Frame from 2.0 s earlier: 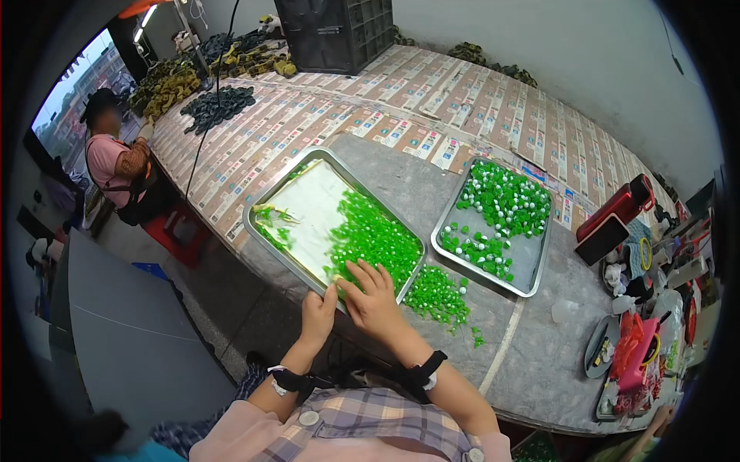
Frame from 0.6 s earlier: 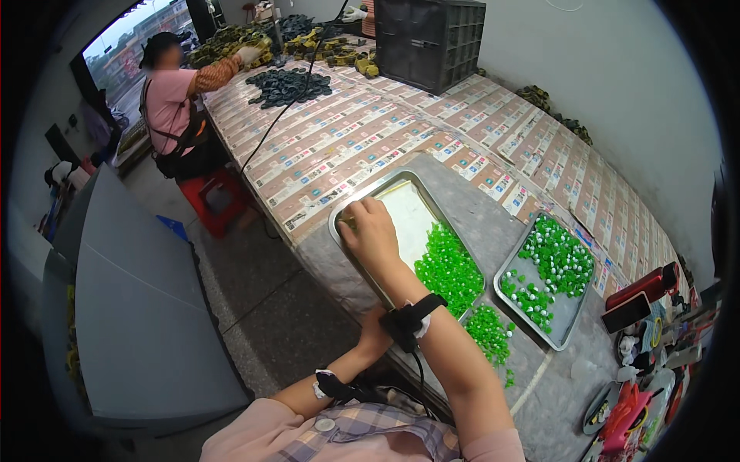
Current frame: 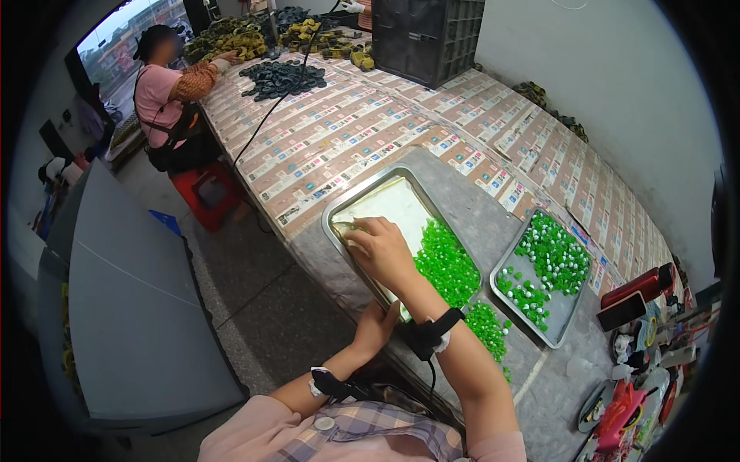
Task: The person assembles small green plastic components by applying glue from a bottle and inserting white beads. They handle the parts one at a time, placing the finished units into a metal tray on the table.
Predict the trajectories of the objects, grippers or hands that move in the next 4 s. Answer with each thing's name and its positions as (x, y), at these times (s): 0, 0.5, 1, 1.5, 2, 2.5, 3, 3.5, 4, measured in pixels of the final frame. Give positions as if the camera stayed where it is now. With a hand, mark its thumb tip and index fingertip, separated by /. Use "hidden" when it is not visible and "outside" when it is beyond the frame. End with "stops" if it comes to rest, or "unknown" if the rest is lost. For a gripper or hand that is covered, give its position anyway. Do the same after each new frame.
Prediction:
metal tray lined with white paper: (400, 243) (401, 242) (399, 244) (401, 223) (413, 199) (418, 201) (449, 217) (411, 161) (450, 187)
heap of small green plastic parts: (446, 266) (446, 266) (431, 289) (421, 284) (460, 289) (460, 298) (451, 305) (456, 299) (456, 299)
left hand: (398, 306)/(392, 302) (399, 302)/(393, 304) (394, 296)/(388, 309) (388, 281)/(383, 288) (395, 274)/(387, 271) (397, 273)/(388, 270) (397, 270)/(393, 266) (376, 236)/(369, 236) (423, 190)/(425, 192)
right hand: (357, 248)/(353, 240) (367, 265)/(357, 249) (434, 240)/(431, 222) (438, 283)/(444, 266) (406, 287)/(414, 275) (434, 297)/(440, 291) (442, 294)/(447, 286) (465, 301)/(471, 303) (531, 387)/(532, 389)

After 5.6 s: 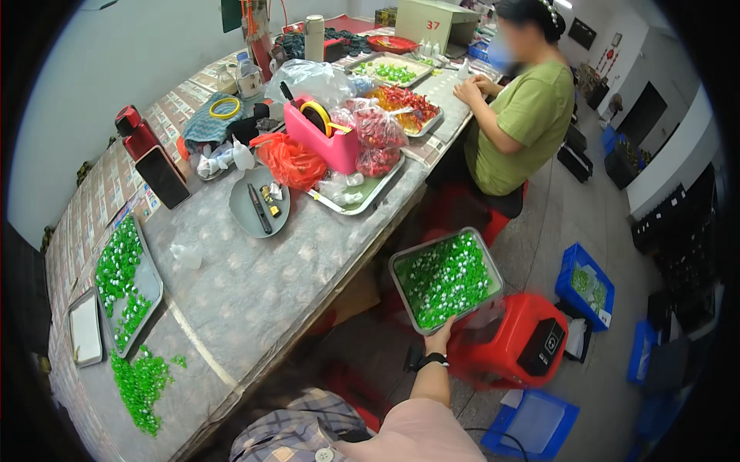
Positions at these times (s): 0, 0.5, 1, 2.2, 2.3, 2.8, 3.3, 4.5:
metal tray full of green and white parts: (446, 281) (448, 279) (458, 279) (128, 439) (133, 448) (123, 458) (114, 435) (117, 436)
right hand: (454, 317)/(440, 313) (456, 312)/(445, 312) (479, 322)/(469, 321) (159, 413)/(157, 404) (142, 394)/(150, 396) (153, 387)/(159, 391) (179, 352)/(178, 349) (131, 319)/(122, 317)

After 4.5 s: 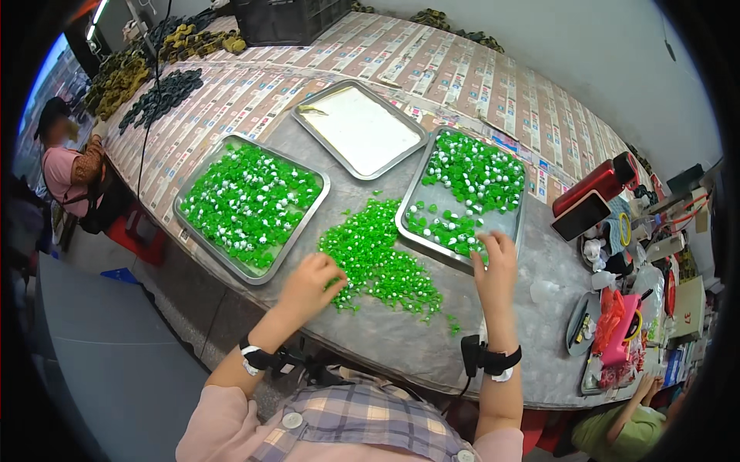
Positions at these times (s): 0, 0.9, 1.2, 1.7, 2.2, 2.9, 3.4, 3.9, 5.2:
heap of small green plastic parts: (377, 260) (383, 260) (380, 258) (375, 260) (379, 268) (382, 282) (384, 282) (383, 281) (387, 273)
left hand: (341, 282)/(339, 277) (359, 306)/(351, 243) (375, 299)/(357, 242) (373, 205)/(371, 188) (388, 221)/(391, 203) (403, 252)/(403, 243) (412, 259)/(408, 246) (427, 276)/(430, 256) (467, 159)/(462, 139)
right hand: (479, 254)/(478, 243) (449, 256)/(455, 243) (405, 201)/(402, 189) (398, 192)/(400, 193) (388, 223)/(392, 221) (507, 275)/(512, 269) (501, 276)/(501, 277) (485, 270)/(484, 266) (497, 174)/(503, 169)

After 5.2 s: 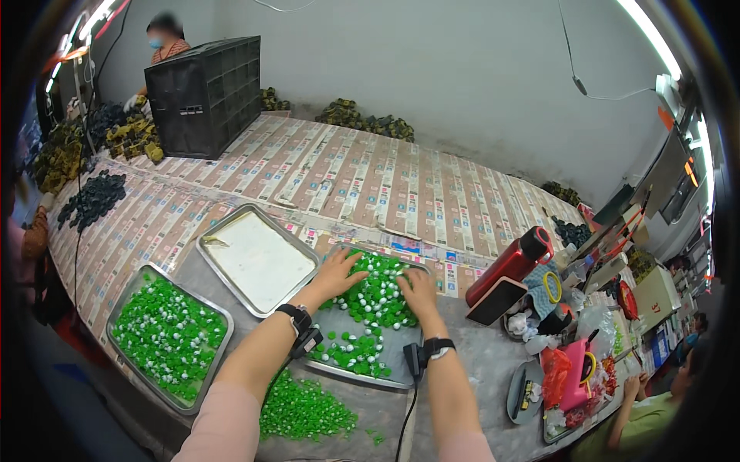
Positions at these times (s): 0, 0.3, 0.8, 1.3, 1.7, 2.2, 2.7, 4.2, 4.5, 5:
left hand: (365, 275)/(358, 253) (369, 301)/(370, 280) (368, 272)/(366, 251) (366, 312)/(372, 300) (350, 278)/(348, 261) (363, 297)/(367, 282) (348, 301)/(350, 276) outside outside outside
right hand: (400, 280)/(406, 273) (390, 321)/(392, 311) (387, 266)/(394, 259) (392, 300)/(392, 294) (387, 287)/(390, 290) (389, 268)/(386, 270) (415, 292)/(415, 289) (425, 444)/(431, 434) (425, 439)/(432, 429) (424, 439)/(436, 428)

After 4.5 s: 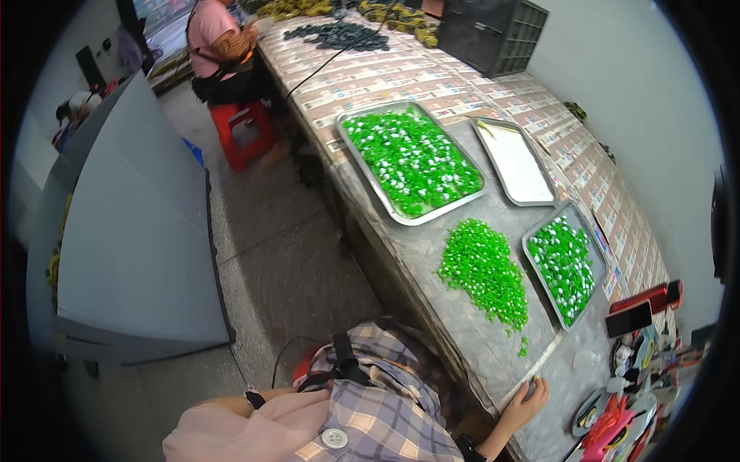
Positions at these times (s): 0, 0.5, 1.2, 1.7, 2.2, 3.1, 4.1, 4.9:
left hand: (299, 388)/(293, 388) (322, 387)/(331, 398) (330, 355)/(312, 346) (312, 364)/(317, 367) (266, 382)/(249, 377) (306, 376)/(317, 391) (415, 227)/(427, 229) (446, 242)/(448, 245)

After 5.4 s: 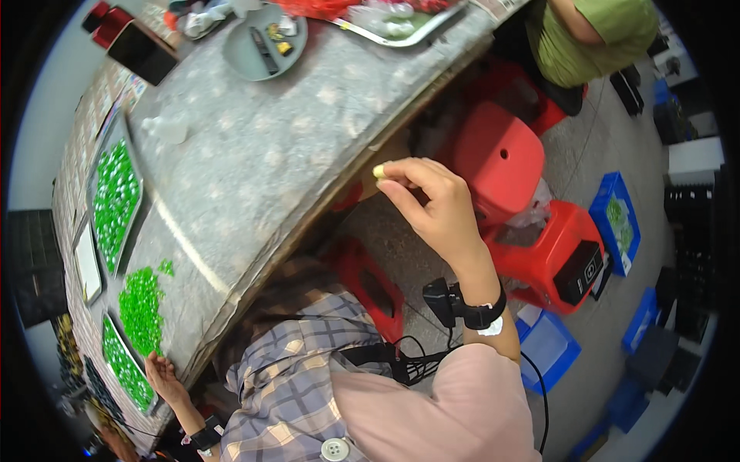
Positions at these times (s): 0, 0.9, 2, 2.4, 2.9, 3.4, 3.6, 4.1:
left hand: (146, 361)/(152, 352) (147, 362)/(160, 357) (124, 350)/(126, 345) (180, 339)/(138, 309) (161, 316)/(131, 297) (97, 329)/(100, 308) (100, 319)/(99, 304) (99, 292)/(98, 280)
right hand: (383, 188)/(388, 179) (264, 185)/(287, 193) (199, 211)/(220, 216) (185, 311)/(150, 288) (170, 282)/(153, 280) (169, 284)/(152, 280) (167, 283)/(150, 278) (169, 374)/(164, 352)

